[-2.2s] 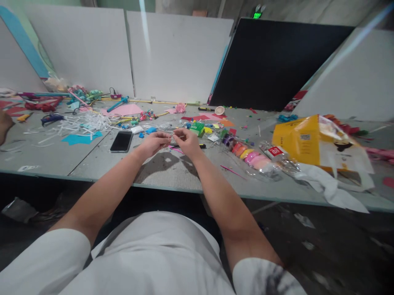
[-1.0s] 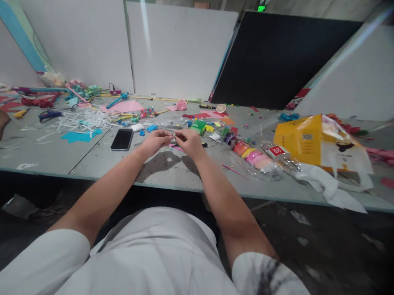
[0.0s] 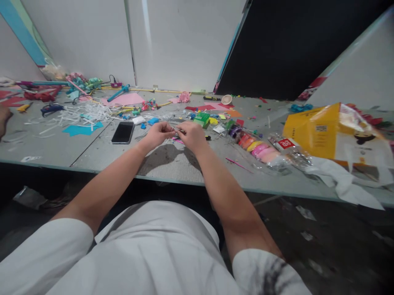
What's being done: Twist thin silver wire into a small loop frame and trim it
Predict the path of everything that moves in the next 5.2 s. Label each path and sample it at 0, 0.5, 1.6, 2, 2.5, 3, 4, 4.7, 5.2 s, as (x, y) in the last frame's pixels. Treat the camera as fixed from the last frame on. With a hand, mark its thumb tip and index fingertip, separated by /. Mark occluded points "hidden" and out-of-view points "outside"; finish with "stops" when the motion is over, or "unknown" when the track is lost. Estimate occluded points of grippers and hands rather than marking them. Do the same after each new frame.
left hand: (178, 134)/(169, 133) (176, 134)/(170, 133) (175, 132)/(168, 133) (175, 131)/(170, 131) (177, 128)/(171, 129) stops
right hand: (176, 130)/(173, 132) (174, 128)/(174, 132) (173, 124)/(176, 128) (173, 125)/(176, 128) (175, 124)/(175, 127) (175, 124)/(177, 129) (174, 127)/(176, 129) stops

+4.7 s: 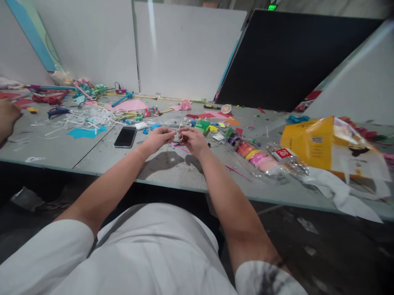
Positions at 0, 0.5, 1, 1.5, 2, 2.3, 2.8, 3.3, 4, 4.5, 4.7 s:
thin silver wire loop: (177, 136) (177, 138) (178, 136) (179, 138) (172, 135) (171, 139) (172, 141) (172, 141) (172, 143) stops
left hand: (179, 133)/(174, 136) (178, 134)/(175, 136) (177, 133)/(176, 136) (177, 133)/(176, 137) (171, 131)/(169, 138) (171, 136)/(170, 142) (171, 140)/(170, 144) stops
right hand: (179, 131)/(180, 132) (176, 133)/(177, 133) (177, 133)/(178, 133) (177, 133)/(179, 133) (173, 133)/(171, 135) (175, 136)/(171, 136) (174, 139)/(173, 140) (175, 142)/(172, 142) (173, 140)/(174, 145) stops

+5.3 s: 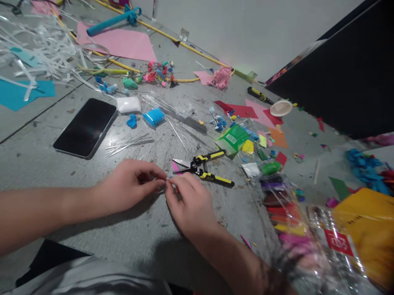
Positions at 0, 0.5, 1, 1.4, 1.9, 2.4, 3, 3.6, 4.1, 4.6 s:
thin silver wire loop: (165, 184) (160, 193) (160, 192) (161, 192) (165, 192) (164, 191) (165, 183) (164, 185) (163, 189) (162, 188)
left hand: (165, 184)/(167, 184) (166, 186)/(166, 184) (166, 188)/(164, 189) (168, 191)/(165, 190) (169, 190)/(163, 188) (167, 192)/(163, 190) (167, 184)/(164, 184) (169, 186)/(163, 184) (168, 187)/(162, 188) (166, 187)/(160, 188)
right hand: (170, 182)/(166, 188) (165, 184)/(168, 193) (165, 185)/(168, 193) (168, 188)/(169, 199) (166, 183)/(168, 189) (163, 188)/(166, 193) (171, 183)/(164, 180) (169, 185)/(164, 177) (167, 189)/(162, 188) (166, 187)/(165, 187)

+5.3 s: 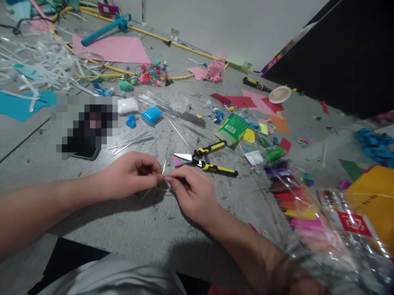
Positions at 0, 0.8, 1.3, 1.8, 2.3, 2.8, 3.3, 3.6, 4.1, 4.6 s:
thin silver wire loop: (163, 179) (165, 183) (170, 186) (171, 191) (169, 198) (168, 202) (170, 201) (169, 191) (166, 175) (167, 176)
left hand: (165, 180)/(158, 183) (169, 181)/(166, 182) (172, 180)/(167, 177) (173, 184)/(166, 180) (173, 188)/(165, 185) (172, 193)/(164, 191) (171, 192)/(164, 189) (173, 184)/(167, 179) (170, 171)/(167, 164) (171, 175)/(166, 166)
right hand: (168, 178)/(167, 182) (171, 175)/(164, 176) (174, 174)/(170, 168) (166, 183)/(170, 179) (168, 187)/(169, 186) (162, 191)/(167, 192) (161, 189)/(168, 188) (174, 177)/(172, 176) (171, 166)/(172, 168) (170, 170)/(170, 175)

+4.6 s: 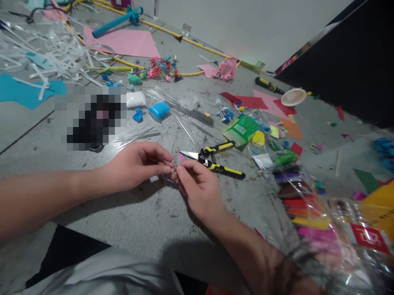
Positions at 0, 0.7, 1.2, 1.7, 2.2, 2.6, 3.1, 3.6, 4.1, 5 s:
left hand: (177, 171)/(172, 162) (178, 171)/(170, 170) (176, 181)/(172, 179) (176, 170)/(167, 168) (173, 173)/(166, 171) (174, 174)/(167, 170) (177, 169)/(168, 165) (176, 168)/(169, 168) (178, 165)/(163, 176) (180, 163)/(166, 169)
right hand: (176, 166)/(175, 172) (185, 165)/(180, 188) (178, 168)/(188, 194) (172, 174)/(180, 158) (168, 182)/(174, 159) (170, 180)/(172, 160) (170, 178)/(176, 152) (176, 166)/(176, 155) (185, 170)/(175, 171) (169, 177)/(171, 182)

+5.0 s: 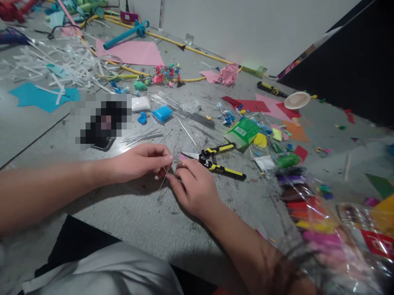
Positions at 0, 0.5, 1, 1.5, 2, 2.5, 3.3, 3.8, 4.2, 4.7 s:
thin silver wire loop: (172, 167) (172, 168) (172, 170) (175, 166) (175, 167) (174, 170) (172, 171) (173, 173) (173, 175) (174, 177)
left hand: (180, 161)/(167, 167) (176, 172)/(168, 168) (175, 181)/(169, 175) (175, 177)/(171, 171) (174, 180)/(169, 176) (175, 179)/(168, 178) (172, 176)/(166, 177) (172, 178)/(166, 177) (173, 180)/(164, 177) (172, 182)/(165, 177)
right hand: (170, 176)/(172, 180) (171, 176)/(172, 178) (178, 171)/(172, 164) (182, 170)/(174, 158) (180, 169)/(175, 160) (177, 171)/(171, 165) (177, 166)/(174, 174) (176, 167)/(177, 176) stops

